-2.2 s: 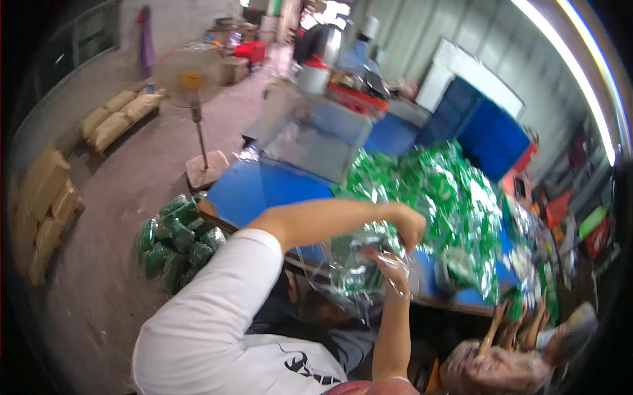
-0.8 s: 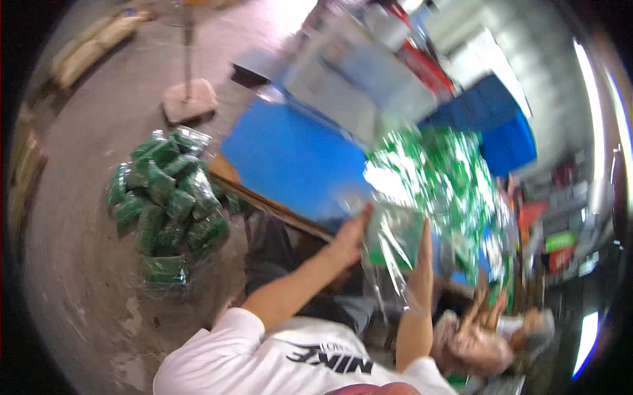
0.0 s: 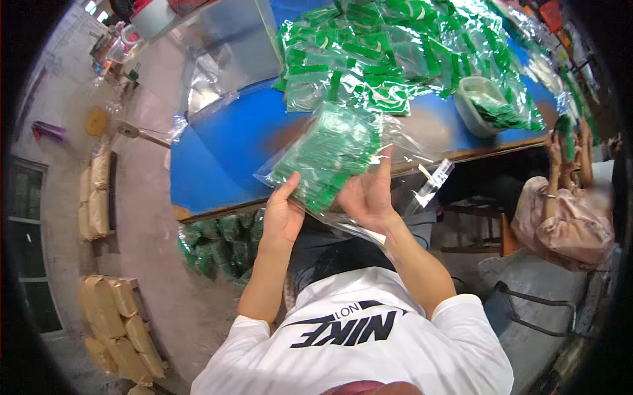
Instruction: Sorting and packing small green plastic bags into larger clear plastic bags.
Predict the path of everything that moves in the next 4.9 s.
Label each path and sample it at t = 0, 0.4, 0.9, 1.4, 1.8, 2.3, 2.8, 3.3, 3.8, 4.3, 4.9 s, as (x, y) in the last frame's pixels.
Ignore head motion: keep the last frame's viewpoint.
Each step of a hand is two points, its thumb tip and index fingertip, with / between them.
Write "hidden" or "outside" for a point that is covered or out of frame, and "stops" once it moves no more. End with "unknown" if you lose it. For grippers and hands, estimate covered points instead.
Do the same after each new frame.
large clear plastic bag of green packets: (334, 161) (322, 174) (301, 170) (288, 157) (287, 168) (284, 167) (290, 170) (244, 135) (244, 137) (266, 154) (297, 156)
left hand: (293, 172)/(296, 162) (266, 177)/(278, 174) (248, 180)/(255, 171) (235, 158)/(238, 153) (238, 154)/(239, 151) (302, 172)/(306, 147) (251, 229)/(248, 213) (157, 113)/(169, 105) (156, 116)/(174, 108) (197, 205)/(208, 188) (294, 129)/(294, 104)
right hand: (389, 142)/(334, 138) (364, 148)/(331, 157) (314, 152)/(302, 175) (297, 157)/(292, 168) (288, 188)/(279, 186) (382, 193)/(380, 182) (373, 202)/(364, 191) (316, 42)/(318, 41) (310, 42)/(313, 45) (357, 118)/(353, 112) (383, 137)/(382, 127)

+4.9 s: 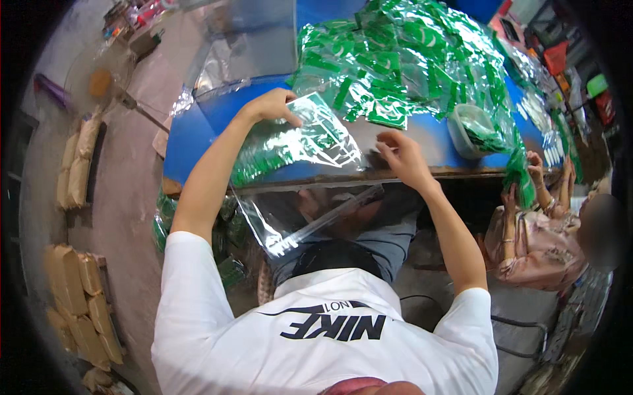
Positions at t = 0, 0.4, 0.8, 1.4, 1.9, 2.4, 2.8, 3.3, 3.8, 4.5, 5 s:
large clear plastic bag of green packets: (295, 153) (281, 140) (279, 147) (291, 145) (266, 139) stops
thick stack of green packets: (481, 133) (481, 133) (481, 133) (481, 133) (481, 133) (487, 105) (377, 126) (368, 121) (364, 121) (362, 137) (417, 193)
left hand: (297, 127)/(298, 105) (291, 117)/(296, 94) (270, 112)/(265, 85) (283, 148)/(283, 111) unknown
right hand: (379, 145)/(379, 137) (330, 120)/(338, 124) (337, 139)/(347, 140) (352, 189)/(359, 184) (491, 157)/(493, 123) (487, 86)/(483, 81) (371, 93)/(365, 84) (361, 154)/(387, 113) (359, 153)/(381, 117) (370, 180)/(381, 144) (425, 189)/(405, 167)

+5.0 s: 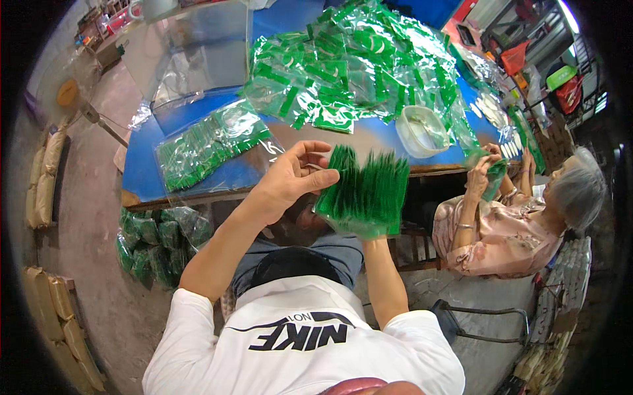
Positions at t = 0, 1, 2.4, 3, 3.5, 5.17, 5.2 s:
large clear plastic bag of green packets: (215, 150) (215, 150) (214, 154) (217, 152) (225, 157) (240, 155) (235, 154)
thick stack of green packets: (364, 191) (326, 223) (352, 138) (333, 154) (316, 184) (233, 148) (230, 149)
left hand: (331, 176)/(330, 151) (311, 188)/(318, 160) (220, 212)/(231, 183) (235, 187)/(234, 178) (267, 158)/(263, 148) (199, 115)/(214, 108) (194, 116)/(210, 108)
right hand: (371, 185)/(353, 167) (359, 238)/(330, 193) (361, 146)/(375, 134) (369, 162)/(340, 146) (326, 183)/(333, 165) (251, 152)/(279, 137) (246, 154)/(275, 138)

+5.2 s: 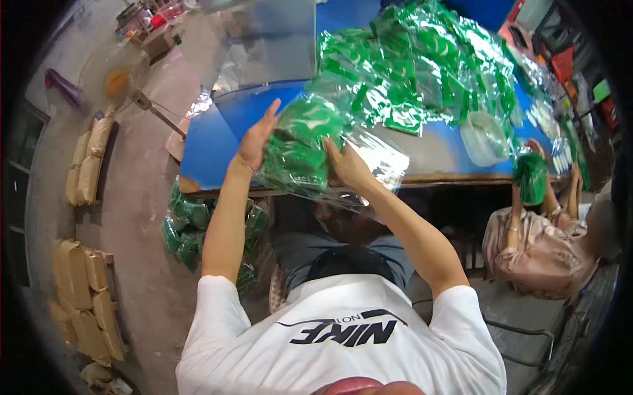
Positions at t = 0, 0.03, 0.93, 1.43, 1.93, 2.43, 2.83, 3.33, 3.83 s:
large clear plastic bag of green packets: (312, 148) (307, 147) (315, 154) (322, 142) (316, 134) (246, 136) stops
thick stack of green packets: (305, 141) (301, 141) (317, 145) (324, 133) hidden hidden hidden hidden hidden
left hand: (272, 106)/(285, 99) (267, 106)/(281, 100) (293, 153)/(296, 112) (299, 139)/(301, 99) (331, 168)/(343, 141) (236, 161)/(254, 140) (341, 191)/(348, 191) (335, 201)/(336, 196) (337, 196)/(337, 188)
right hand: (324, 147)/(350, 134) (318, 148)/(346, 135) (352, 154)/(355, 142) (321, 206)/(312, 193) (348, 87)/(366, 65) (379, 119)/(383, 88) (360, 208)/(355, 180) (358, 158)/(355, 165) (372, 131)/(387, 117)

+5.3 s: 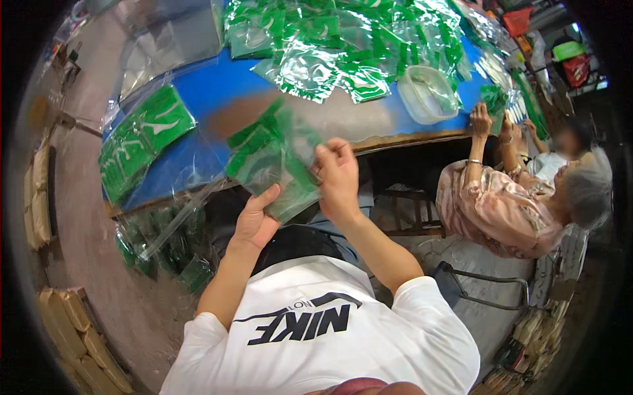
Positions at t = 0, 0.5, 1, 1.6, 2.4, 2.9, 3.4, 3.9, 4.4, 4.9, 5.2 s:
fanned bunch of small green and clear bags: (275, 163) (273, 193) (284, 171) (273, 161) (255, 111) (255, 177) (246, 180) (242, 180) (259, 177) stops
left hand: (277, 187)/(282, 172) (268, 212)/(272, 193) (278, 191)/(281, 174) (272, 182)/(268, 162) (266, 137)/(256, 118) (260, 197)/(259, 180) (256, 198)/(251, 178) (252, 205)/(245, 180) (268, 201)/(265, 178) (264, 208)/(262, 187) (268, 202)/(266, 181)
right hand: (321, 148)/(324, 148) (344, 165)/(359, 134) (338, 164)/(330, 163) (302, 170)/(303, 154) (276, 132)/(275, 98) (294, 114)/(298, 83) (298, 170)/(300, 154) (293, 158)/(293, 162) (307, 171)/(297, 155) (302, 130)/(308, 120) (277, 101)/(283, 87)

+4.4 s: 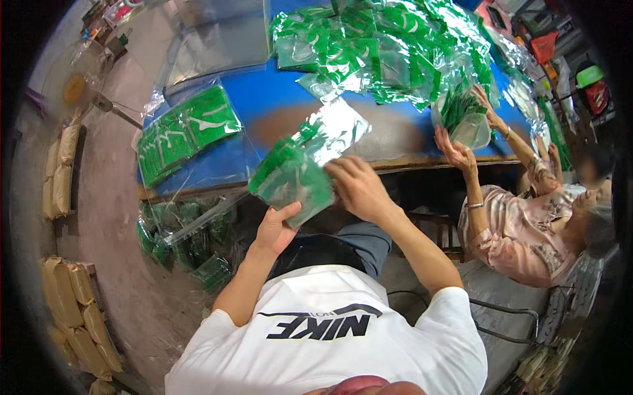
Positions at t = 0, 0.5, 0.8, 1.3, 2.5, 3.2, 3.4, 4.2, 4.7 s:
fanned bunch of small green and clear bags: (292, 184) (289, 189) (293, 187) (289, 187) (296, 193) (296, 191) (302, 193) (279, 195) (285, 187)
left hand: (298, 206)/(297, 186) (294, 213)/(293, 193) (298, 207)/(297, 189) (291, 211)/(291, 194) (298, 214)/(298, 195) (282, 190)/(304, 187) (305, 206)/(307, 192) (284, 213)/(278, 194) (292, 203)/(289, 187)
right hand: (337, 182)/(329, 166) (335, 144)/(341, 135) (314, 115)/(320, 102) (301, 60)/(313, 43) (329, 143)/(336, 110) (324, 200)/(320, 190) (321, 177)/(319, 167) (337, 121)/(334, 100) (335, 127)/(326, 111)

